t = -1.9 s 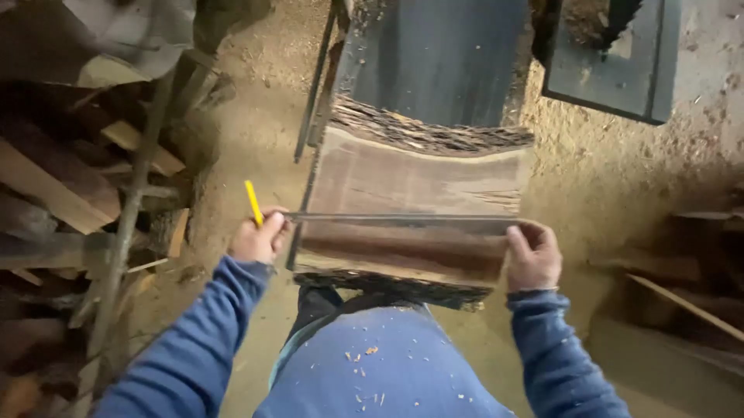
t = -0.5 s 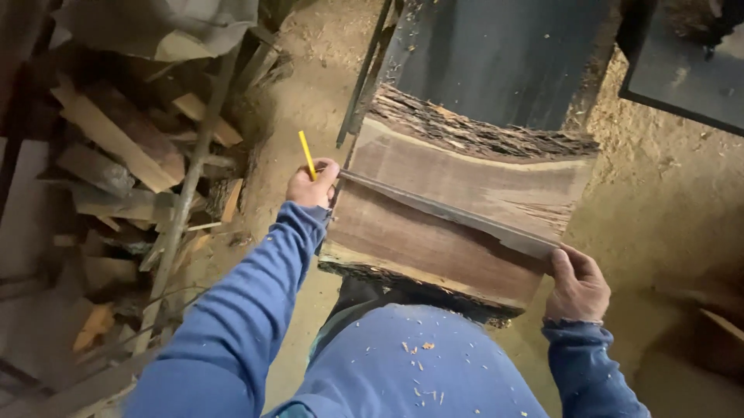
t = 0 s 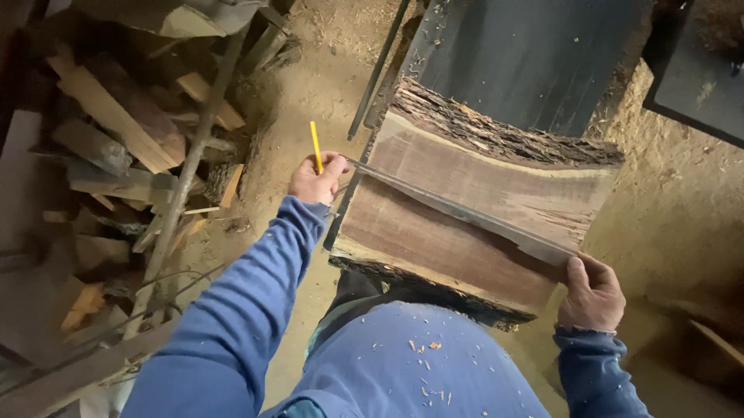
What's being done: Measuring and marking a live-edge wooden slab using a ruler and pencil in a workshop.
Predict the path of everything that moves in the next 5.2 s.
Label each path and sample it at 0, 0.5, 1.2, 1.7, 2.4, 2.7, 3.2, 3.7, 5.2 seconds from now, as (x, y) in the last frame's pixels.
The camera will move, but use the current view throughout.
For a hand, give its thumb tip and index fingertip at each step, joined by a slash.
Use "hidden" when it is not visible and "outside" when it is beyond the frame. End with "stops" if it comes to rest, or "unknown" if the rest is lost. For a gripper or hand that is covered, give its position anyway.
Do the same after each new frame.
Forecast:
yellow pencil: (316, 149) (315, 162) (357, 197) (425, 212) (450, 195) (452, 195) (452, 194) (450, 191) (455, 186)
left hand: (341, 160)/(340, 163) (339, 160)/(340, 166) (380, 194)/(385, 196) (450, 214)/(452, 218) (472, 200)/(469, 208) (475, 195)/(474, 202) (475, 196)/(473, 205) (473, 196)/(470, 207) (473, 192)/(474, 198)

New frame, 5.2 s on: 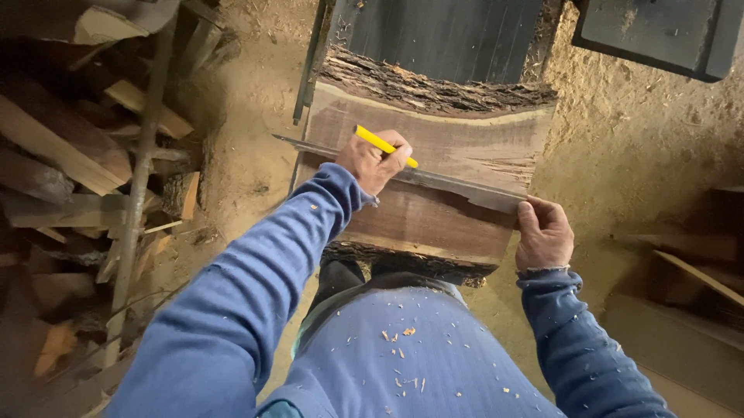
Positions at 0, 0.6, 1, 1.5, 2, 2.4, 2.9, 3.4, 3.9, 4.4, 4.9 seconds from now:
yellow pencil: (386, 146) (354, 193) (381, 225) (274, 184) (290, 174) (288, 173) (288, 173) (274, 170) (283, 165) (323, 164) (378, 148)
thin dark wooden strip (ruler): (406, 175) (406, 190) (495, 168) (419, 188) (402, 174) (403, 172) (401, 175) (399, 171) (401, 172) (409, 222) (412, 222)
left hand: (405, 149)/(408, 155) (360, 190)/(361, 186) (400, 227)/(400, 217) (305, 169)/(284, 147) (308, 162)/(300, 149) (306, 162)/(299, 148) (304, 161)/(300, 146) (294, 157)/(291, 145) (299, 155)/(295, 145) (358, 162)/(364, 160) (405, 154)/(406, 164)
right hand: (525, 203)/(533, 198) (525, 205)/(532, 199) (508, 220)/(511, 195) (450, 211)/(445, 189) (443, 194)/(438, 160) (480, 194)/(484, 182) (477, 195)/(484, 183) (479, 195)/(484, 183) (478, 194)/(483, 184) (464, 231)/(468, 221) (467, 231)/(471, 220)

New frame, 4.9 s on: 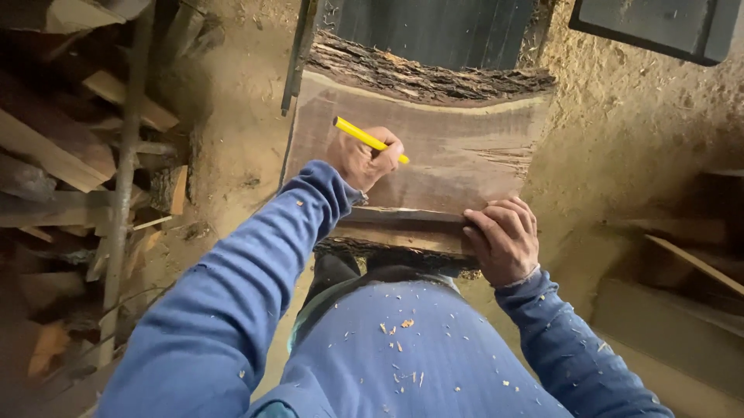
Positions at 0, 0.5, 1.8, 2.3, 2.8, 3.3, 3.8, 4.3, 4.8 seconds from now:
yellow pencil: (371, 140) (376, 147) (377, 147) (345, 147) (241, 235) (239, 256) (328, 284) (455, 341) (369, 393)
thin dark wooden strip (ruler): (407, 216) (408, 215) (410, 214) (413, 216) (381, 223) (440, 198) (538, 225) (468, 273) (365, 352)
left hand: (399, 146)/(400, 157) (401, 147)/(403, 154) (405, 150)/(406, 159) (380, 141)/(390, 137) (272, 228)/(290, 236) (247, 262)/(257, 271) (336, 296)/(339, 304) (487, 351)/(479, 335) (405, 396)/(399, 384)
right hand: (464, 225)/(468, 213) (465, 225)/(469, 213) (467, 225)/(470, 213) (469, 224)/(473, 212) (463, 228)/(466, 219) (463, 296)/(470, 289) (528, 309)/(531, 301) (547, 322)/(543, 310) (432, 363)/(428, 346)

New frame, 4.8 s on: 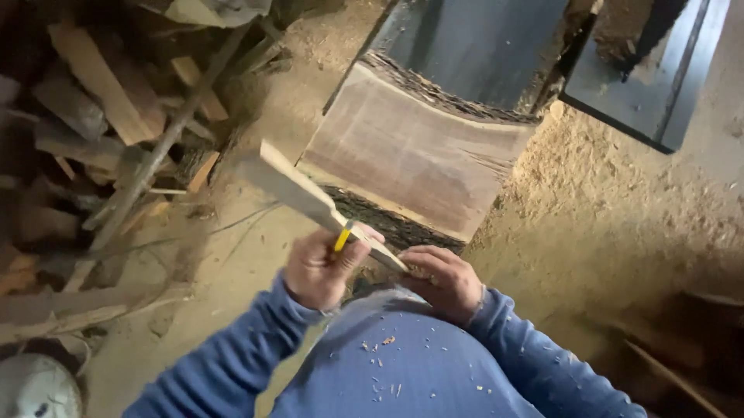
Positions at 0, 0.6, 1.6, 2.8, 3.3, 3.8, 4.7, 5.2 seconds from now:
yellow pencil: (344, 237) (383, 207) (390, 212) (379, 210) (366, 228) (377, 216) (394, 211) (429, 141)
thin dark wooden strip (ruler): (346, 228) (397, 181) (393, 219) (377, 219) (372, 238) (376, 241) (389, 232) (427, 157)
left hand: (372, 243)/(369, 243) (389, 221)/(378, 212) (391, 229)/(390, 233) (384, 216)/(381, 231) (372, 242)/(372, 246) (380, 235)/(377, 236) (399, 231)/(394, 233) (427, 156)/(422, 159)
right hand: (395, 276)/(396, 258) (467, 242)/(458, 235) (442, 175)/(431, 163) (439, 172)/(423, 148) (435, 179)/(420, 157) (435, 181)/(418, 159) (454, 161)/(442, 145) (491, 96)/(482, 76)

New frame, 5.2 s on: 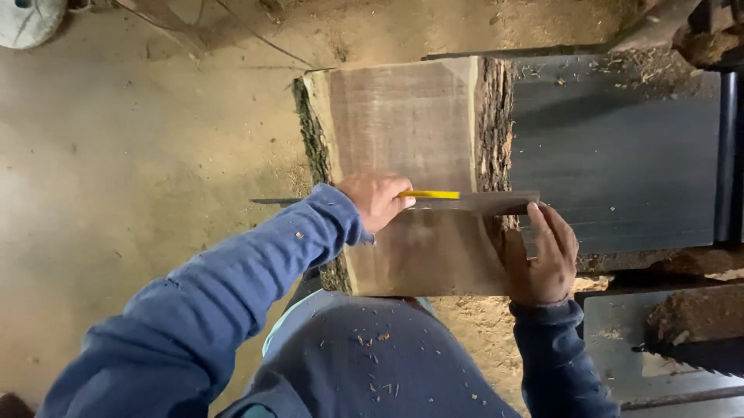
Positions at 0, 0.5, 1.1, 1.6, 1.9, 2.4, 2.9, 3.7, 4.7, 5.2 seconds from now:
yellow pencil: (427, 194) (430, 190) (419, 184) (415, 182) (423, 180) (429, 180) (435, 191) (387, 161) (386, 174) (387, 175)
thin dark wooden strip (ruler): (407, 203) (416, 196) (430, 189) (442, 186) (435, 185) (413, 189) (408, 197) (403, 215) stops
left hand: (407, 202)/(405, 198) (412, 196)/(412, 189) (413, 188)/(414, 186) (417, 187)/(406, 192) (422, 184)/(411, 191) (417, 186)/(405, 191) (413, 194)/(406, 196) (406, 171)/(396, 194) (404, 175)/(406, 179) (406, 177)/(406, 180)
right hand: (513, 230)/(531, 208) (520, 224)/(538, 200) (535, 219)/(551, 193) (541, 219)/(555, 193) (538, 216)/(553, 191) (523, 217)/(532, 193) (527, 218)/(527, 200) (506, 220)/(524, 199) (508, 222)/(521, 204) (507, 222)/(521, 204)

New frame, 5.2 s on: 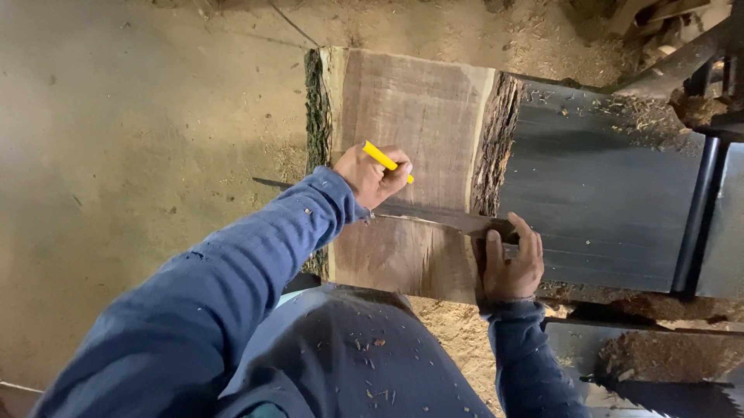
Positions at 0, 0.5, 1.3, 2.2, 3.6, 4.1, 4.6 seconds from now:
yellow pencil: (388, 163) (374, 150) (287, 206) (294, 211) (293, 212) (292, 210) (285, 217)
thin dark wooden strip (ruler): (393, 209) (392, 210) (385, 213) (390, 214) (388, 216) (389, 214) (380, 223)
left hand: (407, 168)/(406, 171) (399, 158)/(400, 164) (302, 194)/(305, 176) (311, 197)/(313, 185) (314, 197)/(311, 187) (313, 198)/(312, 187) (299, 216)/(303, 208)
right hand: (493, 233)/(509, 218) (493, 236)/(510, 220) (495, 237)/(510, 220) (501, 232)/(516, 217) (499, 236)/(513, 219) (501, 234)/(514, 219) (493, 242)/(524, 226)

